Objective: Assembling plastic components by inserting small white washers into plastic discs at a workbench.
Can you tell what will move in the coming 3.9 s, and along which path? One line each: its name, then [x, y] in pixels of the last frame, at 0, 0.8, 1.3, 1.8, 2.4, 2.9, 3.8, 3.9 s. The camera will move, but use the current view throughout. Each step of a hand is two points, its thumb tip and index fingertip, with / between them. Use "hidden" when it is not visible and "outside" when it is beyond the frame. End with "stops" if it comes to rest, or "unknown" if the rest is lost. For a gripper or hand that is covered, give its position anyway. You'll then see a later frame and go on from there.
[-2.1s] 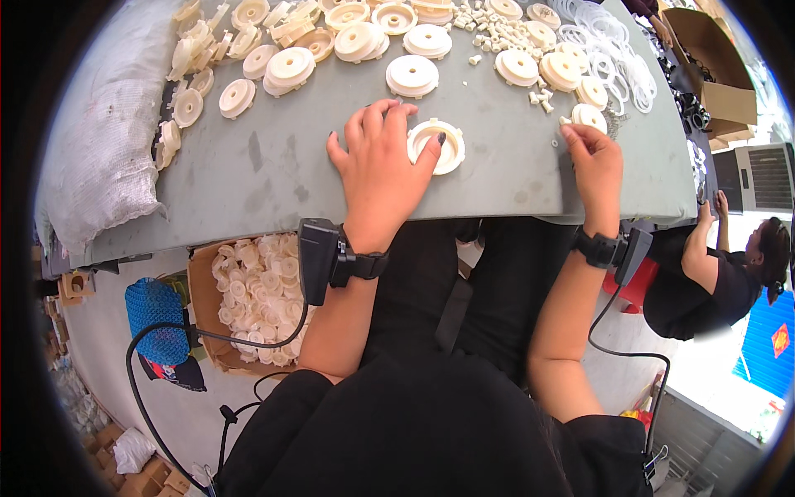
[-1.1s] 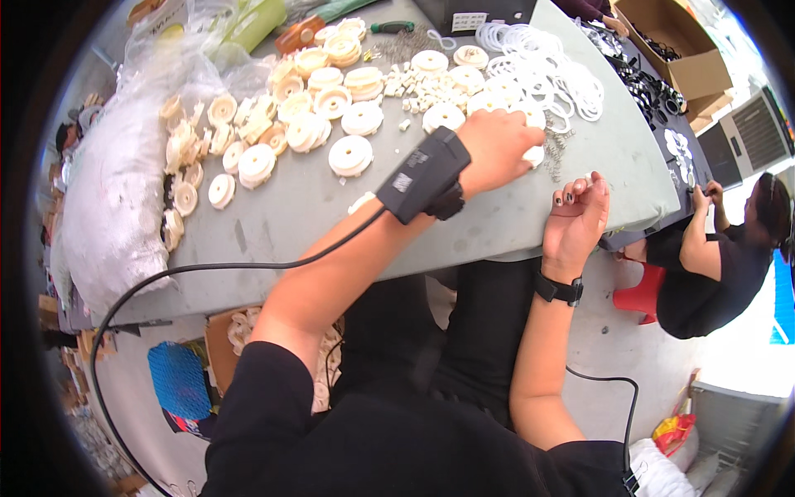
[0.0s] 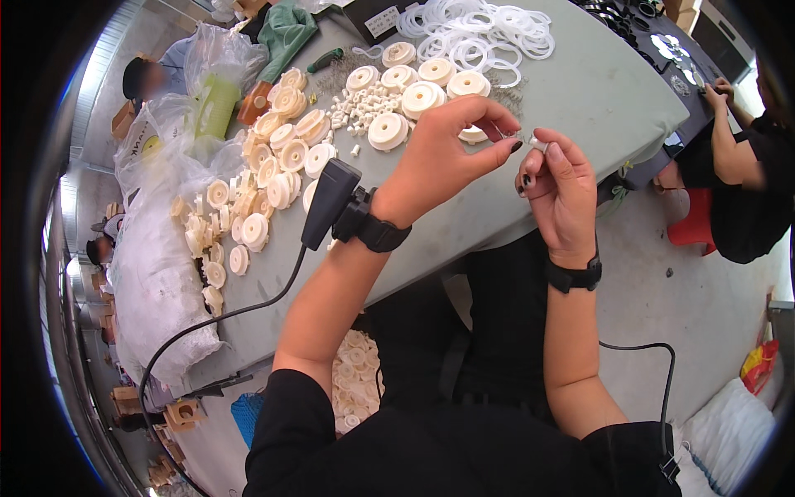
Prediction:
cream plastic disc: [346, 234] [346, 234] [346, 234] [353, 244] [375, 250] [389, 252] [350, 275] [346, 282]
small white plastic pin: [538, 144] [519, 191] [483, 209] [421, 247] [385, 254] [389, 255] hidden hidden
small metal spring: [513, 137] [511, 191] [470, 208] [413, 248] [383, 254] [389, 255] hidden hidden
small white washer: [451, 174] [451, 174] [451, 174] [451, 174] [451, 174] [451, 174] [428, 192] [420, 202]
left hand: [506, 146]/[510, 128] [493, 198]/[499, 181] [411, 223]/[389, 184] [367, 245]/[346, 233] [395, 265]/[372, 232] [385, 259]/[380, 240] [338, 281]/[337, 232] [333, 289]/[325, 234]
right hand: [556, 147]/[531, 131] [533, 190]/[519, 182] [496, 210]/[488, 202] [439, 246]/[428, 242] [397, 256]/[390, 243] [398, 258]/[409, 234] [444, 193]/[448, 185] [434, 201]/[436, 194]

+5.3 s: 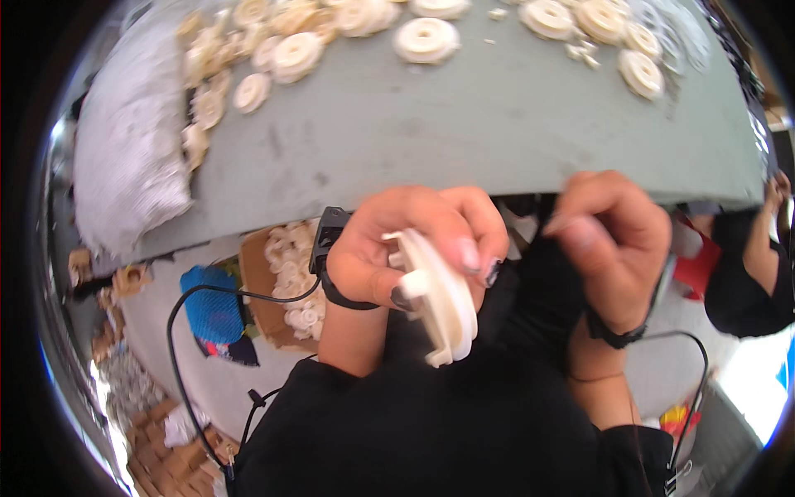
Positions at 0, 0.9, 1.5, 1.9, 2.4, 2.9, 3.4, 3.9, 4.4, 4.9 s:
cream plastic disc: [434, 296] [239, 363] hidden hidden hidden hidden hidden hidden hidden hidden
cream plastic disc: [426, 40] [426, 40] [418, 49] [498, 41] [483, 111] stops
cream plastic disc: [547, 19] [547, 19] [547, 19] [547, 19] [547, 19] [553, 21] [558, 85] [548, 106] stops
cream plastic disc: [641, 73] [641, 73] [641, 73] [641, 73] [641, 73] [641, 73] [641, 73] [641, 74] [633, 62] [495, 53]
left hand: [388, 305]/[464, 267] [237, 420]/[242, 423] [198, 413]/[188, 427] [214, 393]/[247, 480] [284, 443]/outside [304, 454]/outside [313, 463]/outside [311, 457]/outside [305, 457]/[356, 496] [304, 462]/[357, 495]
right hand: [555, 225]/[561, 224] [636, 88]/[635, 83] [445, 81]/[423, 40] [530, 79]/[530, 42] [578, 53]/[587, 23] [563, 34]/[566, 3] [565, 110]/[572, 59] [624, 88]/[645, 58] [620, 71]/[645, 42] [512, 54]/[516, 16]

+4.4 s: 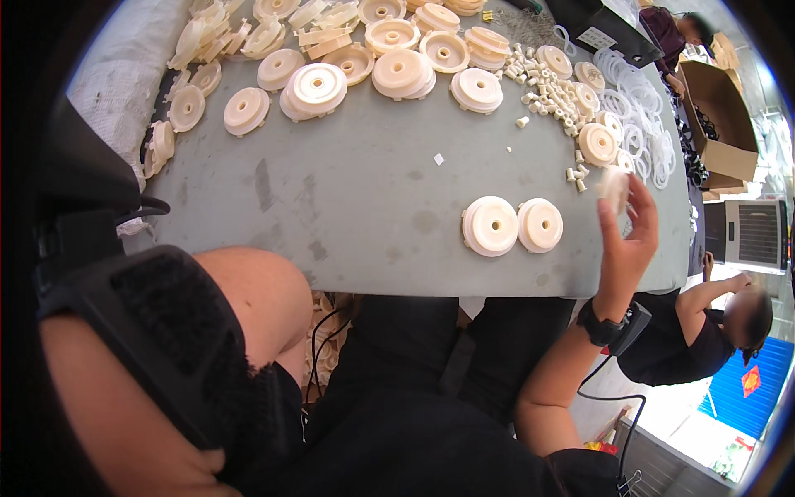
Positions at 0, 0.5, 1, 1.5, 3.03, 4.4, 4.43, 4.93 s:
cream plastic disc: [614, 194] [509, 163] [509, 163] [509, 163] [509, 163] [509, 163] [509, 163] [544, 128]
small white plastic pin: hidden hidden hidden hidden hidden [562, 115] [561, 113] [604, 109]
small metal spring: hidden hidden hidden hidden hidden [556, 112] [556, 111] [600, 105]
left hand: outside outside outside outside [524, 101]/[536, 90] [544, 109]/[551, 96] [545, 108]/[549, 94] [532, 150]/[541, 118]
right hand: [602, 202]/[630, 179] [522, 168]/[538, 132] [537, 86]/[542, 83] [591, 80]/[585, 75] [568, 139]/[575, 131] [574, 124]/[562, 112] [575, 121]/[562, 109] [616, 119]/[610, 106]

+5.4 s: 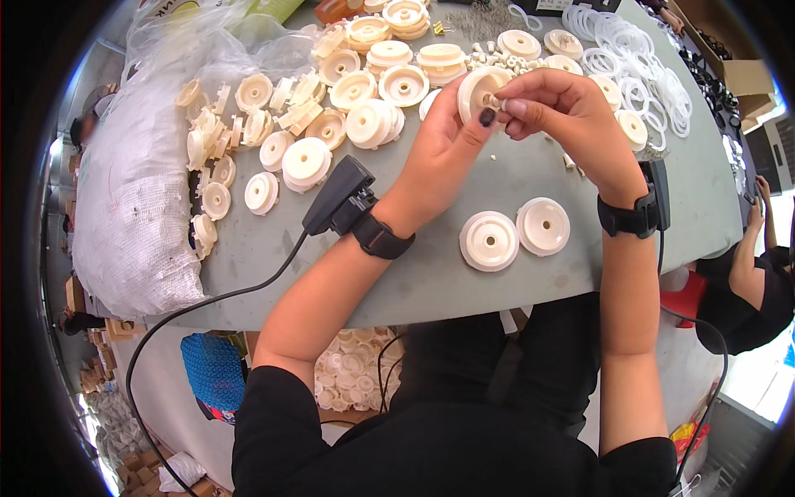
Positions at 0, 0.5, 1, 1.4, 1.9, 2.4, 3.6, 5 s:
cream plastic disc: [484, 96] [466, 101] [468, 99] [464, 103] [438, 78] [433, 86] [417, 108] [322, 262]
small white plastic pin: [496, 103] [469, 103] hidden hidden hidden hidden hidden hidden
small metal spring: [491, 101] [466, 102] hidden hidden hidden hidden hidden hidden
left hand: [479, 104]/[496, 85] [481, 110]/[473, 81] [466, 102]/[466, 84] [454, 100]/[464, 82] [434, 80]/[449, 69] [425, 88]/[445, 53] [389, 102]/[413, 45] [345, 282]/[335, 253]
right hand: [513, 110]/[502, 101] [483, 110]/[484, 107] [478, 114]/[494, 101] [488, 116]/[495, 101] [538, 95]/[536, 90] [513, 101]/[517, 99] [447, 124]/[448, 107] [537, 45]/[540, 49]

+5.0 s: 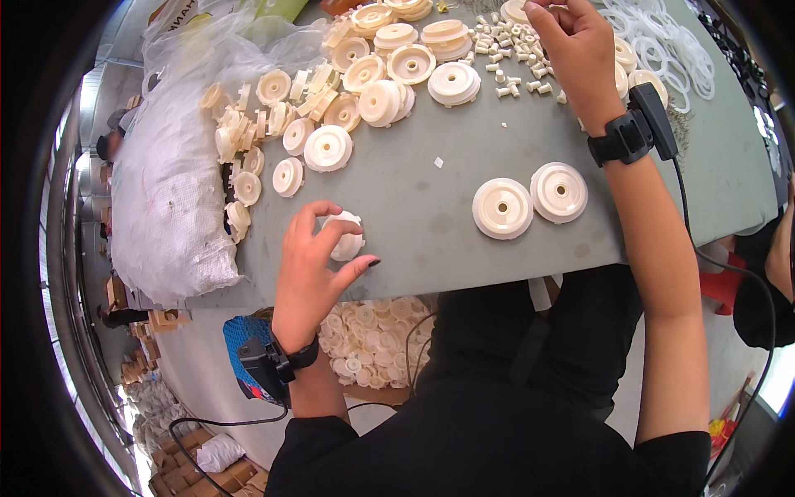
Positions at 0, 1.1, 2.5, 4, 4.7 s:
cream plastic disc: [502, 207] [464, 162] [467, 177] [470, 181] [511, 168]
small metal springs: hidden hidden hidden [642, 86] [546, 154]
left hand: [365, 255]/[353, 228] [449, 164]/[457, 123] [468, 175]/[475, 149] [476, 174]/[483, 143] [558, 185]/[533, 134]
right hand: [531, 9]/[536, 13] [512, 87]/[517, 83] [673, 95]/[679, 94] [652, 88]/[652, 83] [564, 154]/[552, 140]

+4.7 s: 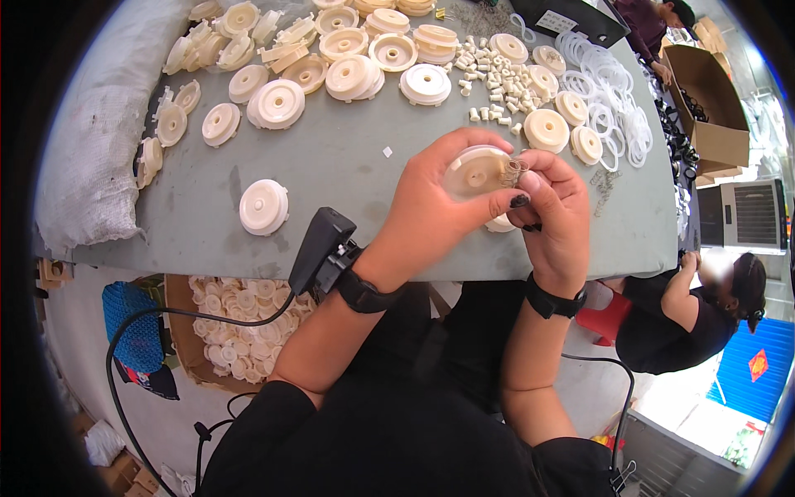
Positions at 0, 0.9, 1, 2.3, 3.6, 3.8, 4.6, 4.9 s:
cream plastic disc: [479, 174] [465, 193] [465, 191] [476, 165] [487, 183] [485, 165] [490, 163] [486, 157]
small metal springs: [511, 171] [506, 196] [507, 193] [512, 171] [530, 197] [533, 200] hidden hidden
left hand: [516, 200]/[504, 151] [484, 197]/[489, 175] [483, 196]/[488, 174] [508, 184]/[495, 167] [527, 191]/[510, 175] [527, 167]/[505, 160] [517, 175]/[508, 155] [511, 173]/[503, 153]
right hand: [527, 176]/[516, 161] [523, 198]/[505, 202] [523, 198]/[504, 205] [547, 179]/[536, 176] [538, 210]/[544, 190] [528, 209]/[530, 191] [522, 165]/[522, 166] [543, 162]/[538, 160]

